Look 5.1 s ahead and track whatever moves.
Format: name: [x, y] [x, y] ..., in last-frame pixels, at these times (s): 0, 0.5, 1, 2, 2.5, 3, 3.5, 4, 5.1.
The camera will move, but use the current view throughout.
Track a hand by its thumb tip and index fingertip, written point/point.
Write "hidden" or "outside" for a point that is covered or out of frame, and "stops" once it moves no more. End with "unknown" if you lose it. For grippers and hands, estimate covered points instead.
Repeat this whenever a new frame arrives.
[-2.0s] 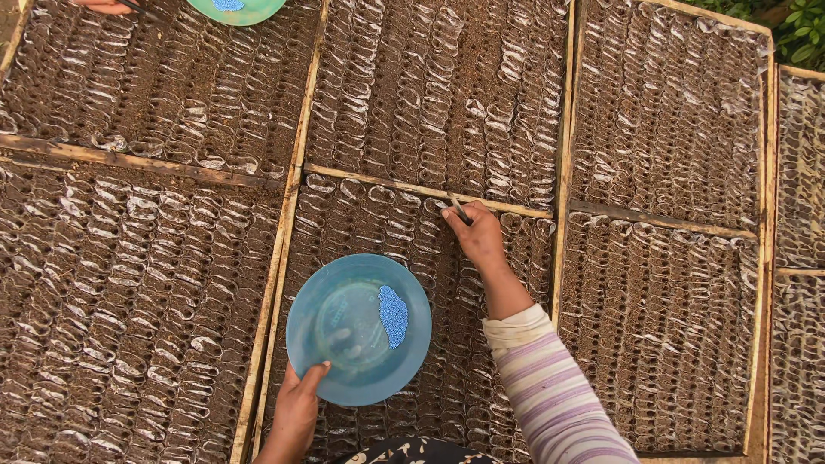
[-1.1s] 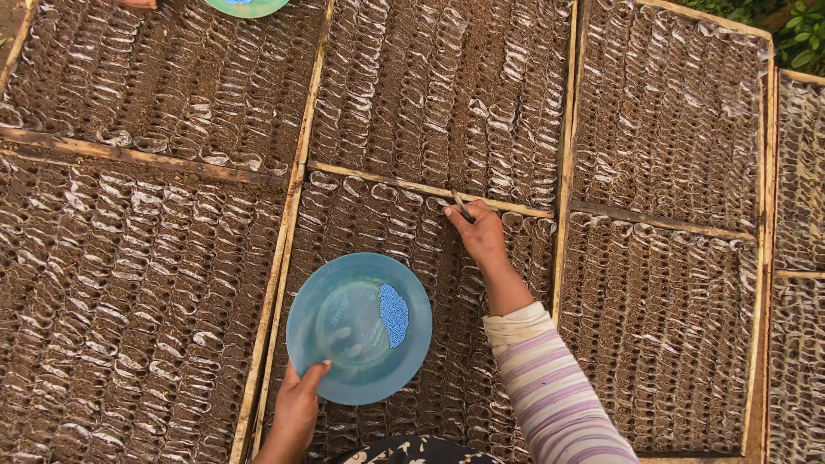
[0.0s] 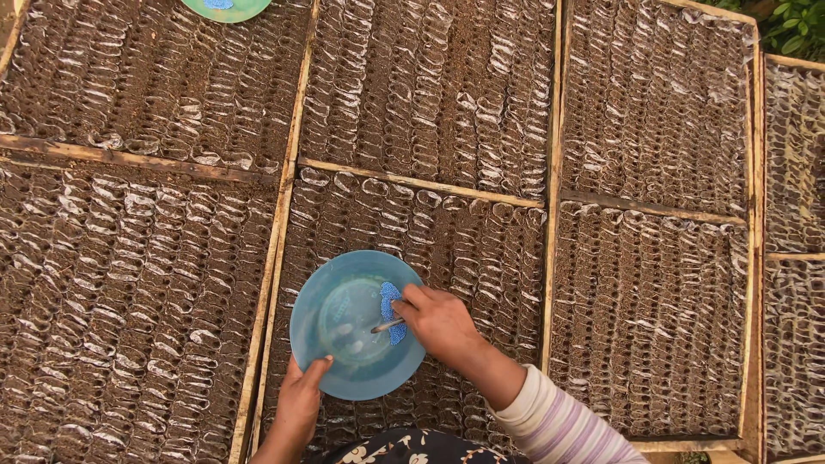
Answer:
small thin planting stick: [388, 325] [390, 327] [453, 221] [386, 327] [453, 234] [447, 223] [448, 230] [460, 228] [452, 222]
right hand: [408, 315]/[395, 300] [401, 322]/[401, 318] [439, 231]/[437, 226] [403, 316]/[398, 313] [435, 243]/[435, 243] [432, 230]/[434, 228] [434, 237]/[434, 233] [446, 232]/[442, 232] [448, 221]/[439, 225]

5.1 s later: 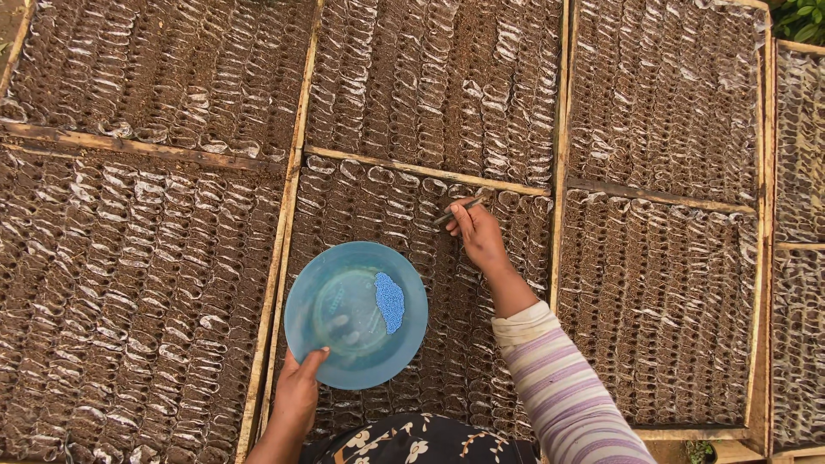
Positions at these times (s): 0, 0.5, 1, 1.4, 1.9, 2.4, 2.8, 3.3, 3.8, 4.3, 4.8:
blue plastic bowl of blue seeds: [356, 314] [355, 316] [356, 317] [356, 316] [356, 318] [355, 317] [356, 319] [365, 321] [361, 331] [352, 317] [333, 307]
small thin planting stick: [458, 210] [460, 220] [464, 220] [463, 229] [464, 229] [459, 232] [472, 226] [395, 319] [393, 334] [468, 258] [445, 238]
left hand: [326, 351]/[315, 330] [326, 351]/[312, 332] [325, 354]/[314, 332] [325, 354]/[313, 329] [325, 354]/[311, 334] [325, 355]/[312, 333] [327, 355]/[314, 337] [332, 357]/[322, 333] [329, 365]/[321, 342] [322, 357]/[312, 337] [309, 350]/[290, 327]
right hand: [454, 209]/[445, 213] [450, 221]/[443, 220] [458, 223]/[452, 218] [454, 231]/[450, 230] [454, 231]/[450, 230] [449, 235]/[449, 232] [465, 225]/[461, 227] [407, 316]/[398, 295] [401, 336]/[399, 325] [449, 265]/[447, 259] [438, 248]/[436, 240]

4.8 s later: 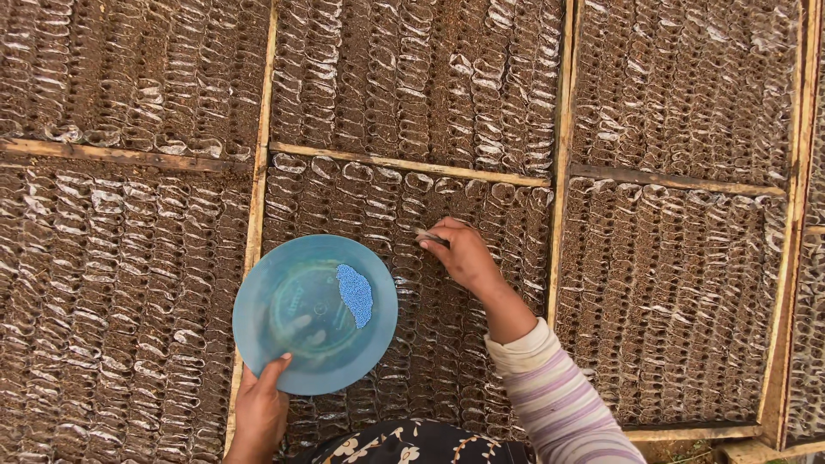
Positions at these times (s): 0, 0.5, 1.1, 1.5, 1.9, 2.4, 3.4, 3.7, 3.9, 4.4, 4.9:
blue plastic bowl of blue seeds: [314, 314] [314, 317] [312, 323] [321, 326] [328, 341] [325, 340] [336, 347] [338, 347] [338, 350] [319, 349] [320, 346]
small thin planting stick: [432, 237] [437, 243] [436, 246] [422, 271] [361, 346] [446, 257] [368, 359] [366, 369] [365, 379] [453, 270] [443, 266]
left hand: [289, 363]/[270, 338] [284, 363]/[264, 336] [282, 369]/[263, 341] [291, 374]/[273, 341] [298, 383]/[284, 355] [292, 384]/[279, 356] [302, 390]/[292, 362] [303, 390]/[295, 362] [303, 392]/[295, 365] [285, 396]/[273, 364] [287, 392]/[275, 361]
right hand: [425, 249]/[423, 240] [425, 254]/[424, 244] [428, 257]/[421, 248] [407, 284]/[401, 276] [376, 329]/[371, 321] [424, 266]/[427, 265] [374, 347]/[374, 329] [384, 350]/[376, 347] [381, 361]/[370, 355] [429, 274]/[427, 272] [422, 273]/[418, 268]

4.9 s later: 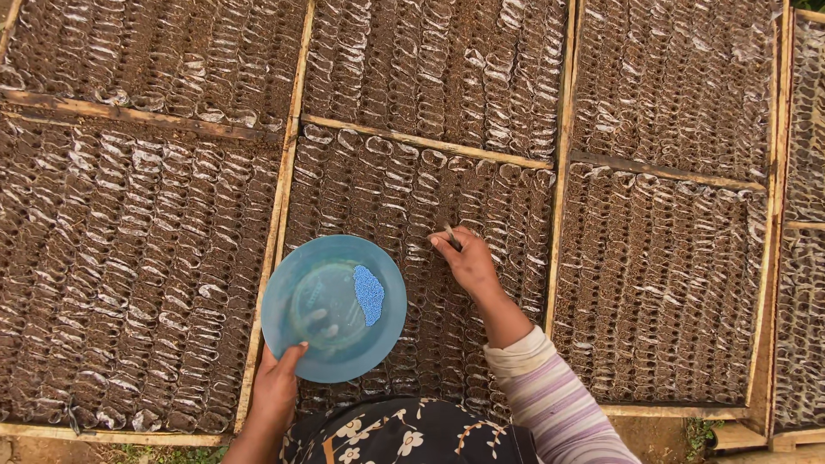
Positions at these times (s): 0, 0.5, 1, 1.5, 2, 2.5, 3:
blue plastic bowl of blue seeds: [334, 308] [311, 289] [311, 268] [308, 268] [305, 291] [346, 313] [341, 337]
small thin planting stick: [452, 237] [536, 226] [549, 227] [503, 239] [441, 255] [389, 321] [386, 327]
left hand: [302, 346]/[290, 321] [286, 328]/[263, 305] [289, 305]/[272, 283] [288, 309]/[264, 283] [282, 334]/[263, 313] [314, 352]/[302, 325] [305, 375]/[296, 347]
right hand: [433, 242]/[429, 238] [512, 227]/[511, 218] [521, 228]/[522, 220] [488, 244]/[483, 233] [433, 264]/[434, 253] [398, 312]/[390, 293] [386, 327]/[382, 314]

